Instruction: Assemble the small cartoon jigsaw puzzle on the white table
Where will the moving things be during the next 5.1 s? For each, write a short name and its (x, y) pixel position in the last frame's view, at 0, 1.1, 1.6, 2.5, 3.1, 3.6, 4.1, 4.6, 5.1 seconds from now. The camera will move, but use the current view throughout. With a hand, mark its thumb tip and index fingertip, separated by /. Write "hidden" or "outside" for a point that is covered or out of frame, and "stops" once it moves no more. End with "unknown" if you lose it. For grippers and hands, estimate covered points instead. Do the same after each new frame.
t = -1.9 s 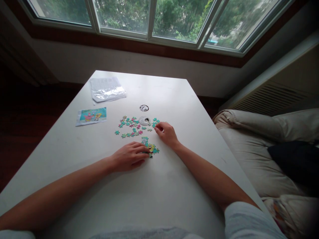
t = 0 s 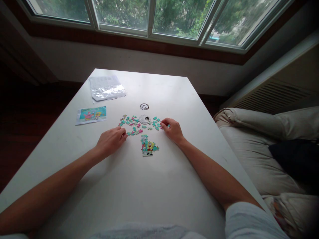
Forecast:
left hand: (126, 134)/(123, 137) (129, 142)/(132, 141) (135, 136)/(137, 135) (136, 137)/(136, 137) (137, 138)/(138, 139) (138, 142)/(142, 140) stops
right hand: (162, 123)/(161, 126) (155, 129)/(155, 131) (145, 143)/(143, 139) (143, 145)/(142, 140) (143, 145)/(142, 140) (145, 142)/(144, 140) stops

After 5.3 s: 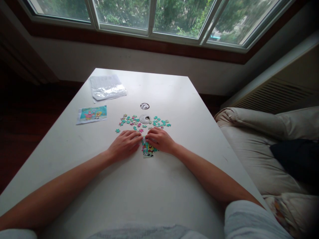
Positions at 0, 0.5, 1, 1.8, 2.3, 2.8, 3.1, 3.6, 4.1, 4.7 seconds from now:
teal jigsaw piece: hidden hidden hidden hidden hidden hidden (163, 125) (160, 126) (156, 129) (155, 130)
right hand: (147, 141)/(145, 140) (147, 141)/(145, 140) (147, 141)/(146, 140) (163, 127)/(161, 127) (163, 128)/(162, 124) (163, 127)/(160, 124) (163, 127)/(161, 126) (160, 129)/(158, 126) (157, 128)/(157, 126) (156, 130)/(156, 127)

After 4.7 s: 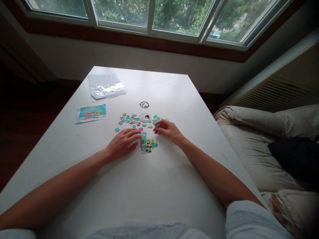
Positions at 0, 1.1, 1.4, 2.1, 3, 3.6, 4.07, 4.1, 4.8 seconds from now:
teal jigsaw piece: (155, 129) (153, 131) (149, 134) (148, 135) hidden hidden hidden hidden hidden
left hand: (137, 143)/(143, 138) (139, 149)/(147, 145) (138, 144)/(143, 143) (141, 143)/(143, 143) (137, 141)/(140, 142) (140, 144)/(138, 143) (137, 141)/(140, 141) (137, 141)/(140, 140) (135, 143)/(140, 140)
right hand: (156, 129)/(155, 126) (154, 132)/(153, 130) (150, 136)/(148, 134) (150, 136)/(149, 137) (150, 136)/(148, 137) (150, 137)/(148, 138) (150, 137)/(148, 138) (150, 137)/(148, 138) (148, 141)/(146, 137)

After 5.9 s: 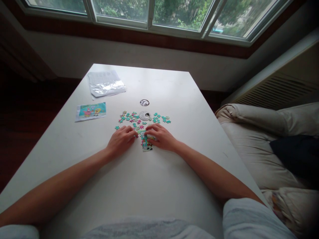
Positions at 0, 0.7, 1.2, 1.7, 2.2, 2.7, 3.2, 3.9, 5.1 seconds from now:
partly assembled cartoon puzzle section: (147, 143) (151, 144) (154, 140) stops
left hand: (134, 137)/(137, 137) (136, 138)/(137, 137) (134, 137)/(139, 141) (131, 124)/(129, 114) (137, 125)/(139, 114) (126, 116)/(130, 115) (130, 119)/(133, 115) (133, 119)/(133, 118) (130, 123)/(132, 121)
right hand: (148, 140)/(145, 136) (150, 137)/(150, 136) (158, 126)/(156, 126) (153, 125)/(153, 114) (153, 125)/(151, 117) (155, 124)/(153, 119) stops

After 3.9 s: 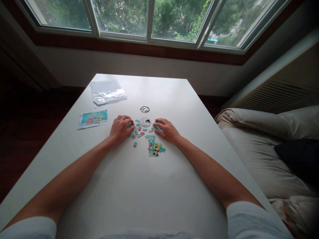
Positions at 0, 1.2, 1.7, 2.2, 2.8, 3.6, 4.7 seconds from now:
pink and green jigsaw piece: hidden (131, 128) (131, 129) (131, 129) (138, 130) (150, 142) (151, 145)
left hand: (133, 126)/(134, 124) (130, 129)/(132, 128) (133, 129)/(133, 129) (132, 131)/(133, 130) (138, 131)/(140, 129) (148, 141)/(150, 141) (150, 144)/(150, 144)

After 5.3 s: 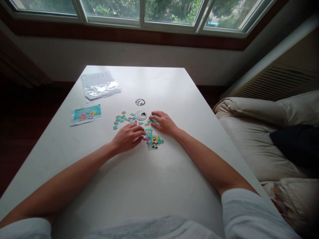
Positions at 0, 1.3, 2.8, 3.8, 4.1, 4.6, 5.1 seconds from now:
pink jigsaw piece: (137, 127) (137, 127) (137, 127) (140, 135) (141, 138) stops
left hand: (143, 137)/(146, 137) (134, 124)/(138, 123) (133, 125)/(137, 123) (141, 136)/(141, 137) (138, 143)/(142, 141) (141, 153)/(147, 144) (126, 136)/(131, 134)
right hand: (152, 124)/(149, 119) (147, 134)/(146, 128) stops

